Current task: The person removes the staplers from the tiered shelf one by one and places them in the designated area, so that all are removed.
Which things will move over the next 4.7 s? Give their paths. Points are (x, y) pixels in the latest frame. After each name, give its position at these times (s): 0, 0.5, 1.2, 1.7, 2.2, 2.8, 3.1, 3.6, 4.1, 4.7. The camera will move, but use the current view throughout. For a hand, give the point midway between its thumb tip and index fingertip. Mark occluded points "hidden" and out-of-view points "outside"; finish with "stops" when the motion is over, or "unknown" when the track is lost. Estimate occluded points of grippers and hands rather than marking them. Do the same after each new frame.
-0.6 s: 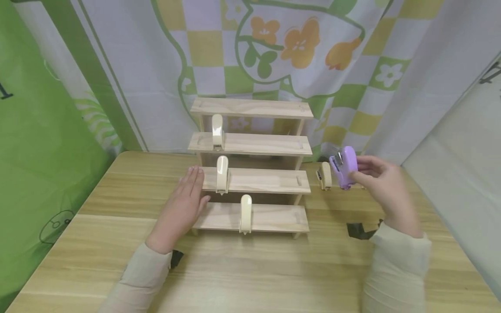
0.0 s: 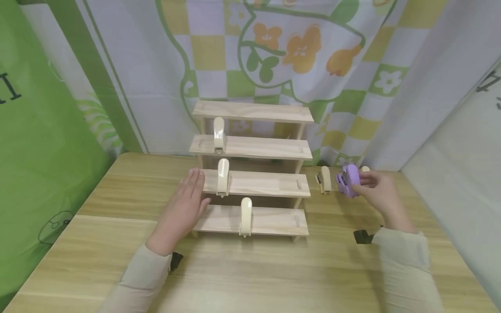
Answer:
purple stapler: (350, 181) (364, 192) (372, 201) (373, 203) stops
right hand: (356, 180) (370, 190) (378, 199) (380, 202) (381, 203) (382, 200) (380, 189) (358, 177) (324, 169) (281, 158)

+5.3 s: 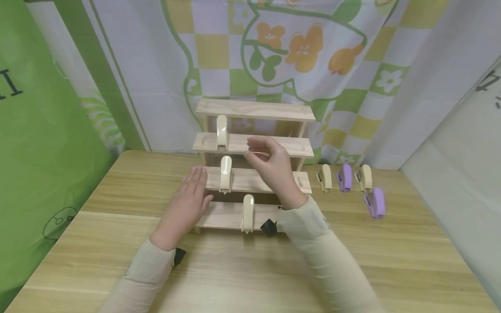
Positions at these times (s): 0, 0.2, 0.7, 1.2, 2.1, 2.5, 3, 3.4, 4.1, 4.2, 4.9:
cream stapler: (222, 132) (222, 132) (222, 132) (222, 131) (224, 132) (230, 132) (246, 136) (260, 141) (298, 155) (304, 156) (335, 164)
right hand: (250, 146) (244, 143) (229, 139) (227, 137) (228, 138) (234, 137) (251, 141) (265, 146) (304, 161) (309, 162) (339, 170)

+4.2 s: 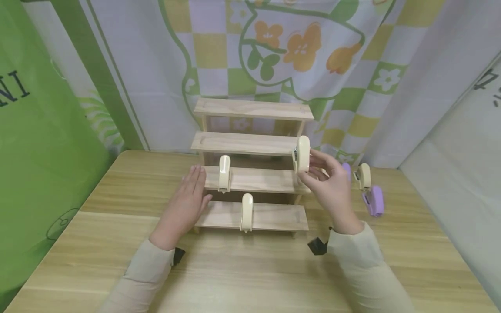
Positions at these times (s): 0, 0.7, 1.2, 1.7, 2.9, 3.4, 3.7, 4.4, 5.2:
cream stapler: (302, 155) (334, 163) (349, 172) (354, 185) (352, 200) stops
right hand: (307, 161) (337, 169) (353, 177) (358, 188) (355, 202) (359, 205) (360, 207) (361, 201) (305, 182)

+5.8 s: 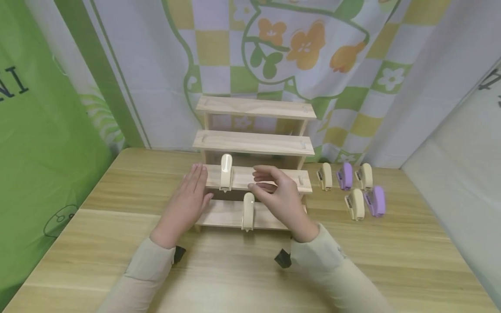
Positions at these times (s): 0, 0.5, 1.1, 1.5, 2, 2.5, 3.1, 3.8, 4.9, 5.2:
cream stapler: (226, 172) (226, 172) (226, 171) (225, 170) (230, 171) (247, 172) (283, 174) (314, 178) (332, 192) (332, 197)
right hand: (255, 176) (238, 173) (230, 173) (231, 173) (235, 174) (254, 174) (289, 177) (321, 181) (337, 192) (337, 197)

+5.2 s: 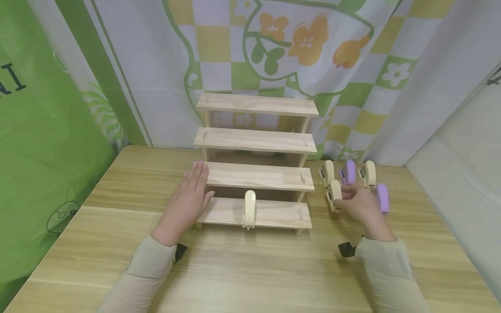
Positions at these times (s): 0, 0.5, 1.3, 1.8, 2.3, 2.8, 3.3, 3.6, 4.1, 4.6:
right hand: (340, 195) (340, 199) (342, 203) (343, 198) (337, 185) (311, 190) (278, 207) (264, 210) (255, 209) (253, 210)

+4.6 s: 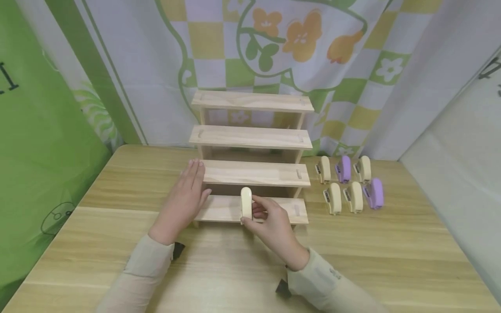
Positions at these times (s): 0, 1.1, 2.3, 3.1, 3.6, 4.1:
cream stapler: (246, 205) (265, 211) (316, 212) (349, 216) (357, 221) (356, 224)
right hand: (250, 207) (271, 212) (324, 213) (355, 215) (363, 221) (363, 222)

